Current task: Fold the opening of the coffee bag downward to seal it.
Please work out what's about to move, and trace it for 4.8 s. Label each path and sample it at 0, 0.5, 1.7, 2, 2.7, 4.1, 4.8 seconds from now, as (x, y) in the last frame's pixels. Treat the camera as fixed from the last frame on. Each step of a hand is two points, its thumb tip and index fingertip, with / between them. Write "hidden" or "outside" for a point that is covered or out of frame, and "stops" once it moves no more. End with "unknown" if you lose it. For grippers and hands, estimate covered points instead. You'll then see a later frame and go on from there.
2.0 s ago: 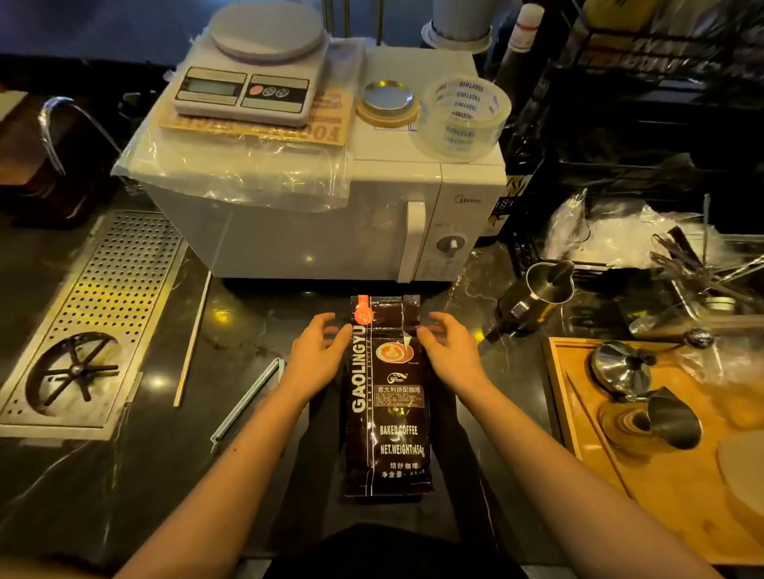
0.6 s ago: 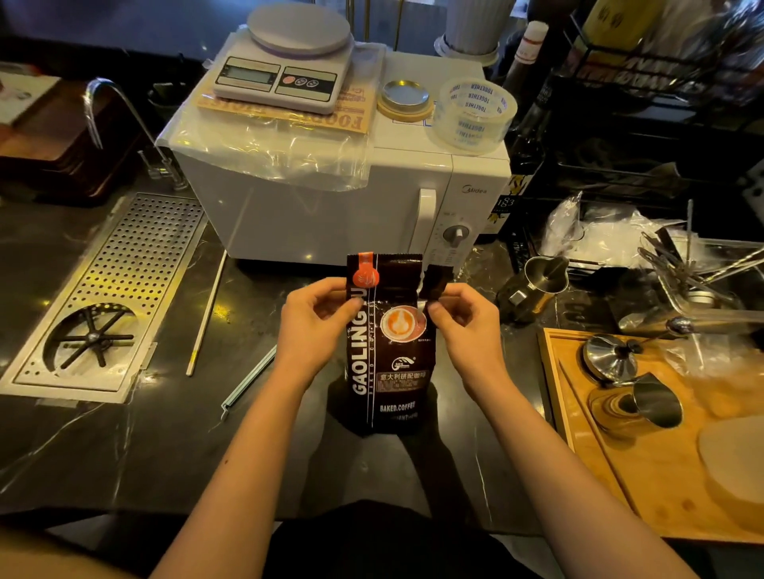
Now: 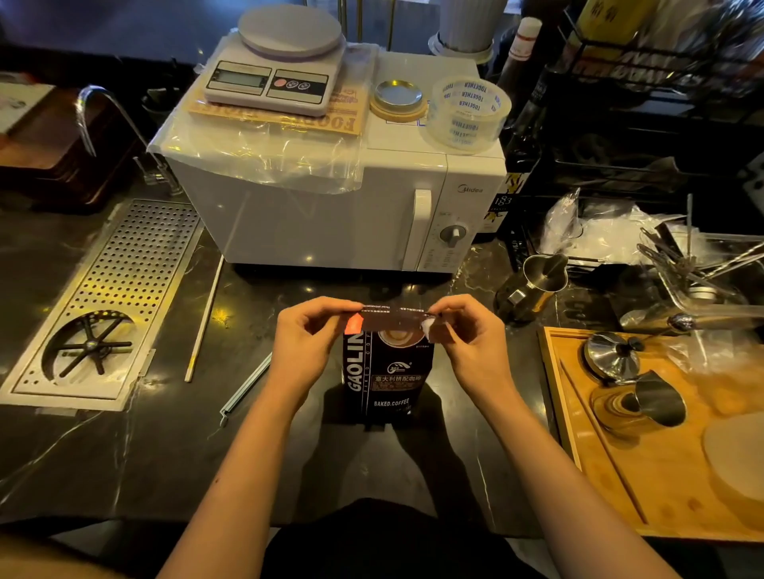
dark brown coffee bag: (388, 356) (389, 365) (389, 371) (388, 374) (390, 375) (386, 369) (386, 368)
left hand: (346, 316)/(360, 305) (352, 324)/(364, 315) (392, 328)/(394, 316) (389, 329)/(390, 323) (386, 333)/(388, 325) (359, 319)/(376, 317) (366, 326)/(373, 314)
right hand: (434, 323)/(429, 314) (445, 330)/(428, 323) (422, 325)/(416, 321) (416, 328)/(412, 322) (411, 324)/(408, 332) (428, 321)/(417, 318) (428, 317)/(420, 314)

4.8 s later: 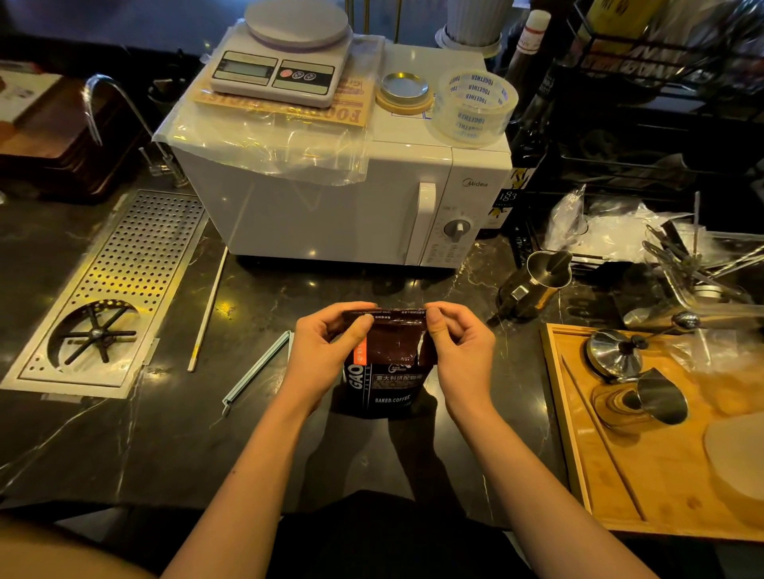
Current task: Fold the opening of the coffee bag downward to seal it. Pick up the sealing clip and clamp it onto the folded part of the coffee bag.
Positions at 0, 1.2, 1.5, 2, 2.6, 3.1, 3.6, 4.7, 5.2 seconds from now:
dark brown coffee bag: (388, 361) (379, 359) (357, 356) (359, 355) (301, 393) (240, 436) (239, 434) (365, 357) (356, 358)
light blue sealing clip: (259, 369) (259, 369) (259, 369) (259, 369) (259, 369) (231, 380) (256, 369) (376, 324) (349, 325)
left hand: (368, 318)/(376, 306) (366, 324)/(372, 322) (338, 334)/(341, 320) (328, 332)/(331, 321) (253, 385)/(254, 374) (185, 438)/(180, 428) (186, 433)/(182, 422) (338, 322)/(343, 310) (329, 324)/(333, 312)
right hand: (431, 310)/(423, 307) (407, 314)/(397, 322) (390, 311)/(378, 317) (391, 313)/(380, 310) (366, 323)/(351, 322) (293, 362)/(273, 343) (308, 354)/(303, 348) (430, 335)/(423, 326) (419, 333)/(417, 325)

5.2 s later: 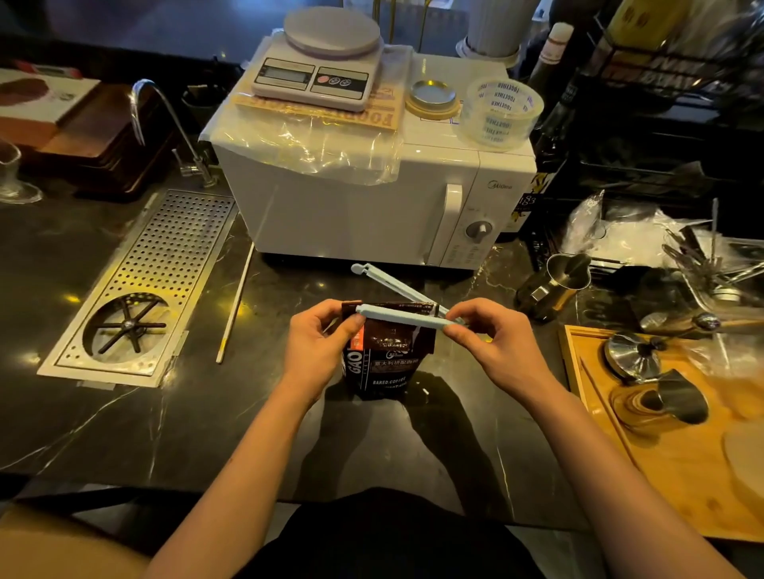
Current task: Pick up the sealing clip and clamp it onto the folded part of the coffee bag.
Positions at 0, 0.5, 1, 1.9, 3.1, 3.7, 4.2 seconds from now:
light blue sealing clip: (406, 304) (384, 314) (370, 307) (361, 308) (361, 306) (373, 307) (375, 325)
left hand: (359, 317)/(364, 305) (359, 319)/(363, 304) (359, 318)/(359, 305) (355, 323)/(344, 303) (339, 325)/(334, 312) (341, 323)/(337, 315) (352, 326)/(347, 313)
right hand: (447, 327)/(445, 319) (432, 323)/(434, 311) (419, 321)/(422, 297) (409, 321)/(407, 299) (413, 318)/(410, 301) (415, 318)/(412, 301) (395, 328)/(390, 307)

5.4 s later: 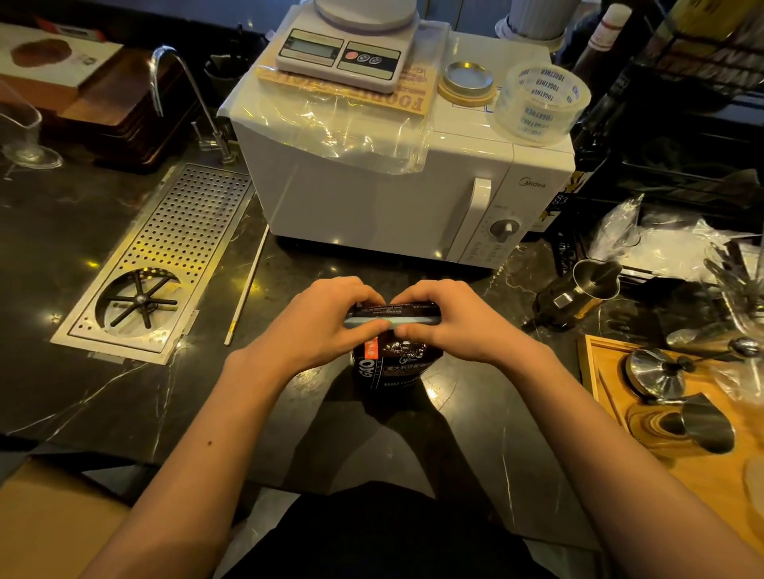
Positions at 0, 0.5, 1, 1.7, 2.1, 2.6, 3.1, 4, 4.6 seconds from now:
light blue sealing clip: (389, 321) (390, 322) (391, 323) (393, 309) (392, 309) (391, 327) (391, 328) (393, 336) (395, 329)
left hand: (388, 323)/(387, 303) (392, 326)/(385, 312) (375, 329)/(372, 312) (353, 314)/(353, 293) (354, 312)/(353, 287) (384, 314)/(385, 302) (384, 315)/(387, 304) (376, 322)/(376, 315) (356, 314)/(357, 310)
right hand: (394, 331)/(387, 307) (392, 328)/(388, 309) (413, 326)/(411, 307) (441, 316)/(439, 298) (436, 315)/(432, 291) (397, 310)/(391, 306) (395, 309)/(392, 309) (410, 318)/(406, 318) (433, 313)/(432, 312)

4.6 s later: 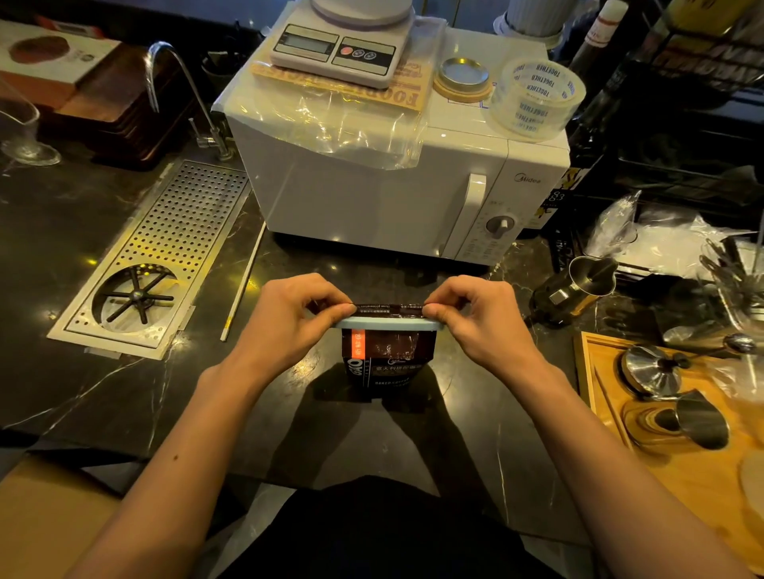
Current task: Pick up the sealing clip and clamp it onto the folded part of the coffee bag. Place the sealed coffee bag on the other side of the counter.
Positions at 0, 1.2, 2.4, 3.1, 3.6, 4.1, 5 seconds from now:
dark brown coffee bag: (388, 347) (376, 346) (389, 335) (384, 324) (456, 280) outside hidden
light blue sealing clip: (388, 324) (366, 314) (386, 298) (381, 286) (473, 218) outside hidden
left hand: (349, 309)/(351, 305) (345, 302)/(353, 299) (374, 339)/(355, 293) (368, 344)/(355, 292) (427, 306)/(438, 241) outside unknown
right hand: (427, 308)/(425, 307) (366, 295)/(370, 300) (412, 334)/(417, 296) (404, 345)/(428, 299) (479, 322)/(537, 266) outside unknown

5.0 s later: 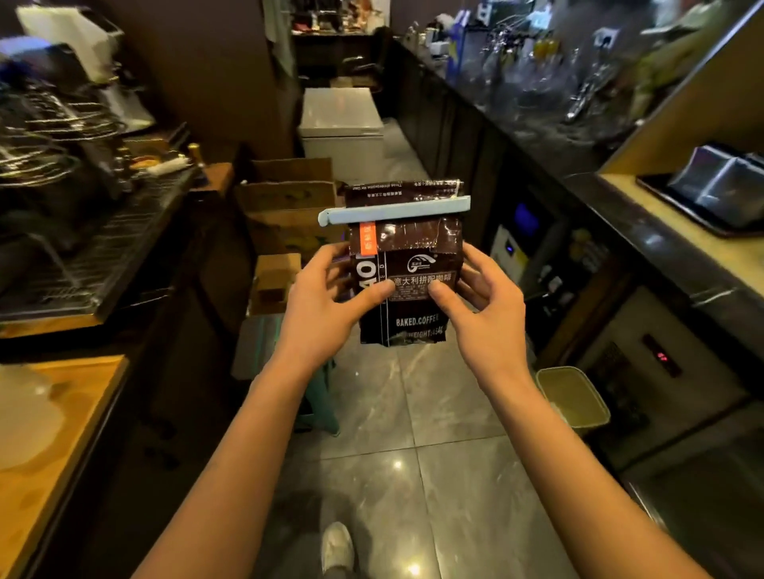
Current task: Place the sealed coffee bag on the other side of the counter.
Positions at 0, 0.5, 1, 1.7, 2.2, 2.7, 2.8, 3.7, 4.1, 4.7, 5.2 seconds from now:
dark brown coffee bag: (405, 263) (374, 175) (409, 150) (468, 112) (478, 84) (535, 84) (551, 80) (584, 108) (598, 123) (609, 129) (619, 131)
light blue sealing clip: (395, 210) (370, 135) (409, 120) (470, 90) (482, 68) (541, 69) (557, 66) (597, 99) (612, 116) (622, 122) (632, 124)
left hand: (391, 285)/(359, 246) (359, 184)/(348, 161) (400, 154)/(390, 136) (461, 113)/(456, 106) (471, 88)/(470, 81) (531, 83)/(532, 77) (544, 81)/(546, 76) (578, 108)/(586, 107) (593, 122)/(599, 123) (602, 128)/(610, 127) (612, 127)/(619, 128)
right hand: (431, 282)/(453, 238) (388, 187)/(409, 158) (422, 158)/(439, 141) (476, 117)/(488, 105) (483, 89)/(494, 81) (540, 88)/(553, 81) (553, 86)/(567, 80) (581, 109)/(597, 108) (593, 126)/(609, 122) (600, 134)/(622, 129) (609, 137)/(631, 133)

